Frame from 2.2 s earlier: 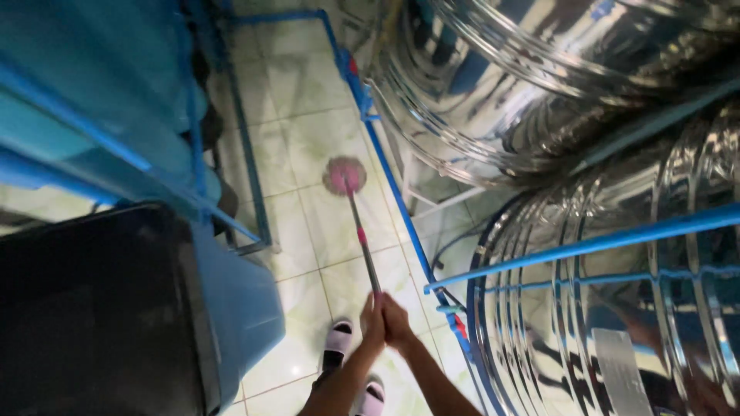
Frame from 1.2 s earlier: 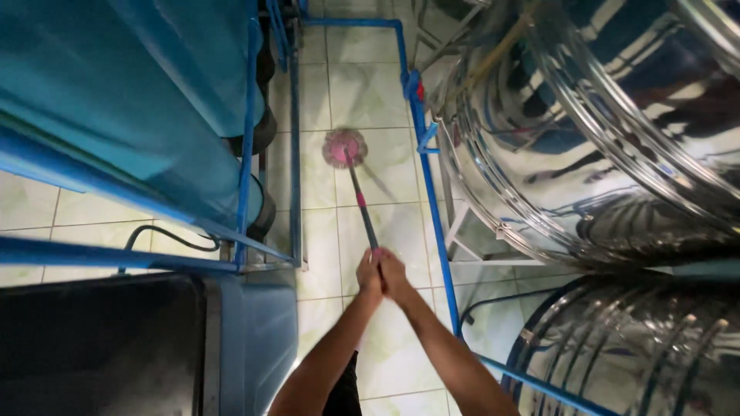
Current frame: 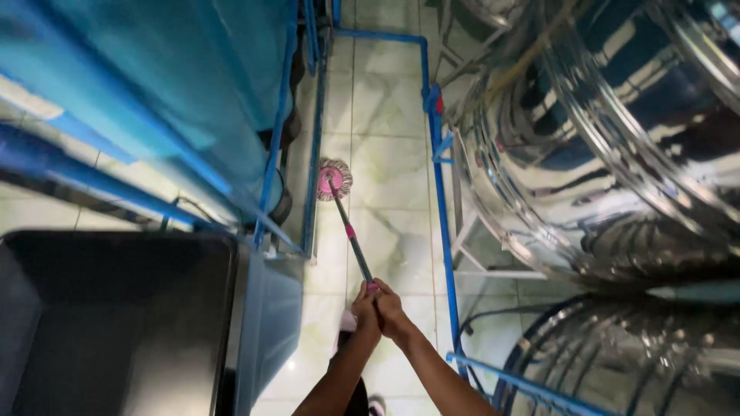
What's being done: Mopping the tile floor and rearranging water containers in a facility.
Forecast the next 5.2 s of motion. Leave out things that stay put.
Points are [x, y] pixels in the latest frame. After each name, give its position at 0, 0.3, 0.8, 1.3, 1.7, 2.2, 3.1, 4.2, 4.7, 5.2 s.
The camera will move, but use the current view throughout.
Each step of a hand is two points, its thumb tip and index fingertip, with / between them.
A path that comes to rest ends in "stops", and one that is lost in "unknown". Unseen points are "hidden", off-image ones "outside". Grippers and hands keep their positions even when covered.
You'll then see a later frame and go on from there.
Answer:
pink spin mop: [350, 231] [346, 193] [387, 256] [406, 253] [403, 195] [414, 232] [414, 310] [392, 403] outside outside
left hand: [370, 289]/[366, 280] [368, 240]/[365, 234] [402, 320]/[398, 313] [412, 321]/[408, 310] [408, 244]/[406, 241] [416, 287]/[412, 278] [406, 371]/[406, 363] outside outside outside
right hand: [375, 290]/[372, 279] [373, 240]/[365, 235] [407, 324]/[404, 314] [418, 322]/[414, 315] [412, 249]/[409, 243] [417, 292]/[415, 282] [404, 369]/[404, 359] outside outside outside

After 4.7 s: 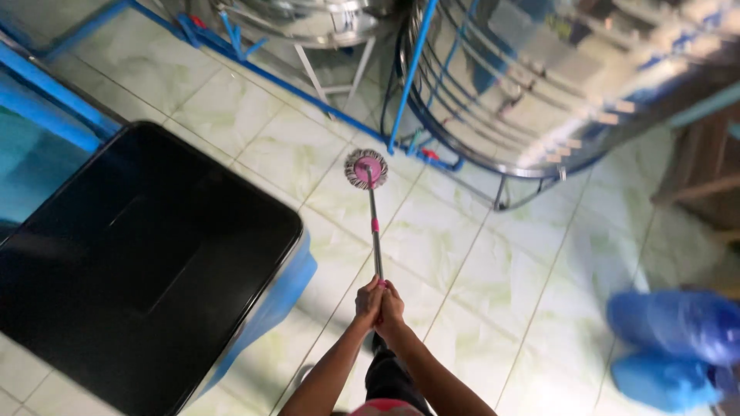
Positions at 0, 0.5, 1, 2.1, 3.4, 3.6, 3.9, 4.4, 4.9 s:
pink spin mop: [375, 224] [382, 264] [410, 200] [432, 246] [481, 305] [507, 278] [509, 290] [499, 403] outside
left hand: [382, 284]/[381, 279] [371, 325]/[375, 320] [407, 246]/[404, 244] [415, 299]/[413, 292] [461, 364]/[457, 354] [493, 330]/[486, 322] [498, 341]/[492, 333] outside outside
right hand: [386, 290]/[384, 281] [373, 331]/[376, 319] [407, 254]/[407, 246] [418, 307]/[420, 298] [461, 370]/[461, 359] [493, 337]/[490, 324] [500, 350]/[498, 338] outside outside

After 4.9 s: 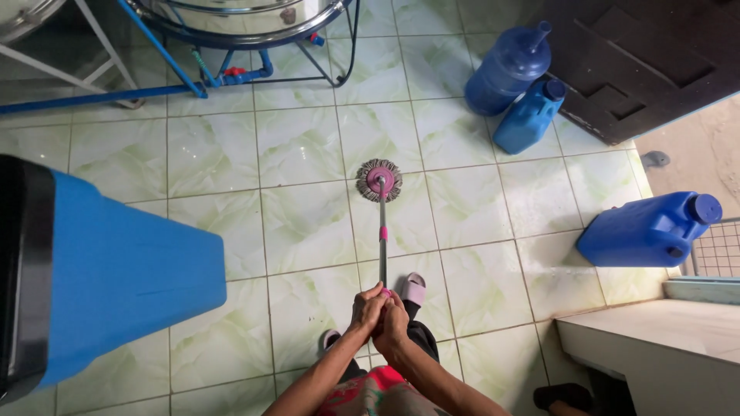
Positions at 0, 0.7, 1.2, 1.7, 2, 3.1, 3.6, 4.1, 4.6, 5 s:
pink spin mop: [383, 233] [427, 125] [436, 161] [412, 76] [393, 27] [393, 84] [436, 160] [428, 205] [443, 230] [490, 186]
left hand: [385, 292]/[383, 282] [439, 170]/[433, 169] [454, 223]/[444, 221] [423, 123]/[420, 121] [402, 71]/[399, 68] [405, 133]/[402, 129] [440, 220]/[437, 211] [421, 257]/[421, 256] [425, 287]/[429, 288] [473, 222]/[474, 230]
right hand: [388, 299]/[386, 287] [441, 178]/[436, 171] [465, 220]/[460, 213] [431, 124]/[427, 118] [407, 66]/[402, 63] [411, 134]/[408, 131] [447, 221]/[442, 218] [425, 243]/[424, 243] [424, 270]/[422, 268] [469, 223]/[466, 221]

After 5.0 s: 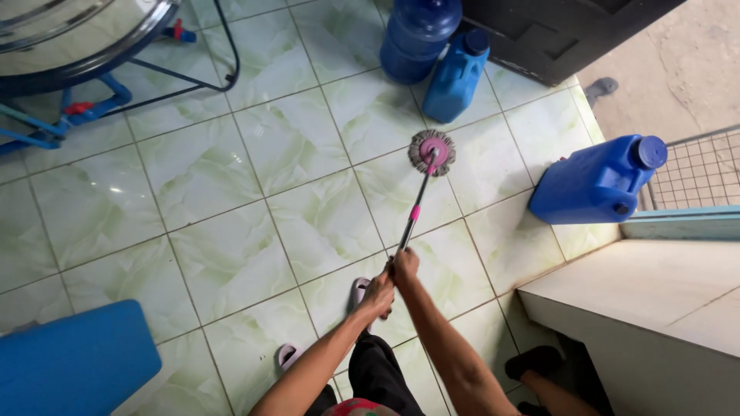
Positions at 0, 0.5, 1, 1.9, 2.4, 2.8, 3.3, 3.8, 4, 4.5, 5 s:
pink spin mop: [415, 213] [422, 218] [399, 281] [329, 349] [315, 347] outside outside outside outside outside outside
left hand: [392, 273]/[396, 277] [383, 265]/[387, 278] [353, 336]/[361, 336] outside outside outside outside outside outside outside outside
right hand: [401, 252]/[398, 248] [395, 255]/[403, 246] [375, 314]/[375, 309] [314, 392]/[317, 389] [315, 392]/[323, 375] outside outside outside outside outside outside

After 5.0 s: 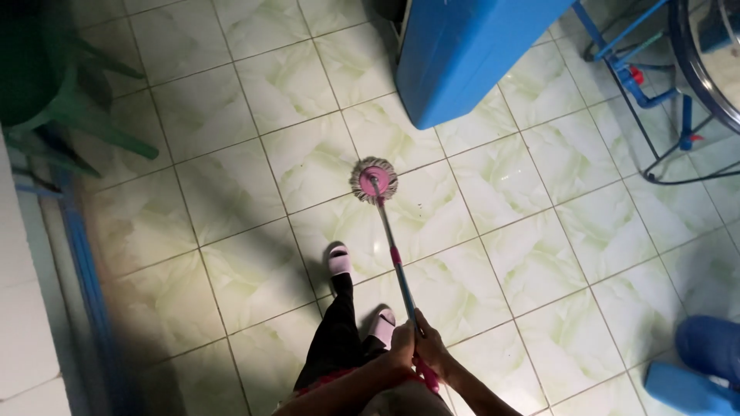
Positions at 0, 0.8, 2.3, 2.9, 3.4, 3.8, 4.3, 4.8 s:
pink spin mop: [395, 255] [303, 158] [138, 129] [156, 226] [71, 198] [151, 217] [121, 176] [174, 138]
left hand: [410, 306]/[418, 322] [331, 193]/[334, 197] [196, 157]/[206, 162] [222, 241]/[221, 240] [141, 206]/[141, 205] [220, 236]/[215, 234] [189, 198]/[193, 197] [227, 175]/[230, 177]
right hand: [413, 327]/[417, 308] [319, 202]/[316, 202] [168, 157]/[162, 154] [208, 240]/[199, 236] [119, 207]/[110, 205] [207, 232]/[201, 228] [175, 196]/[170, 192] [219, 177]/[213, 174]

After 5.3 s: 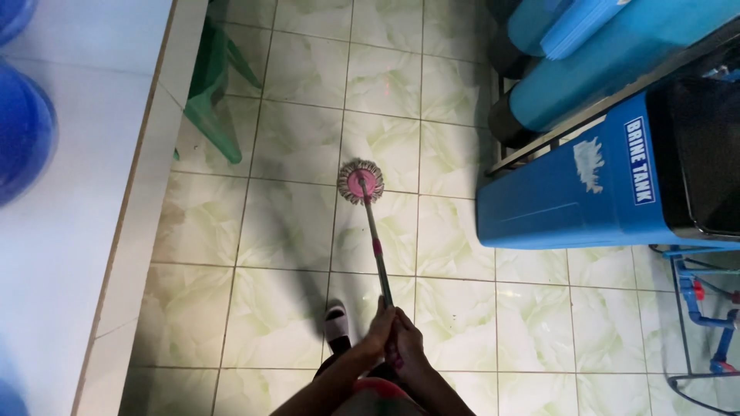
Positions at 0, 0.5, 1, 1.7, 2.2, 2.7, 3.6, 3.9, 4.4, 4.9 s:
pink spin mop: [377, 247] [383, 187] [394, 126] [387, 59] outside outside [428, 114] [431, 107] [446, 44] outside
left hand: [390, 303]/[383, 293] [393, 226]/[397, 239] [405, 163]/[409, 173] [398, 97]/[396, 97] [398, 34]/[403, 38] [391, 30]/[393, 34] [432, 163]/[428, 161] [434, 154]/[436, 155] [445, 85]/[446, 85] [456, 28]/[455, 32]
right hand: [396, 316]/[390, 305] [401, 232]/[394, 230] [413, 162]/[413, 166] [406, 85]/[402, 89] [406, 29]/[400, 28] [397, 25]/[392, 26] [441, 157]/[436, 152] [444, 152]/[439, 147] [452, 81]/[449, 78] [465, 17]/[460, 15]

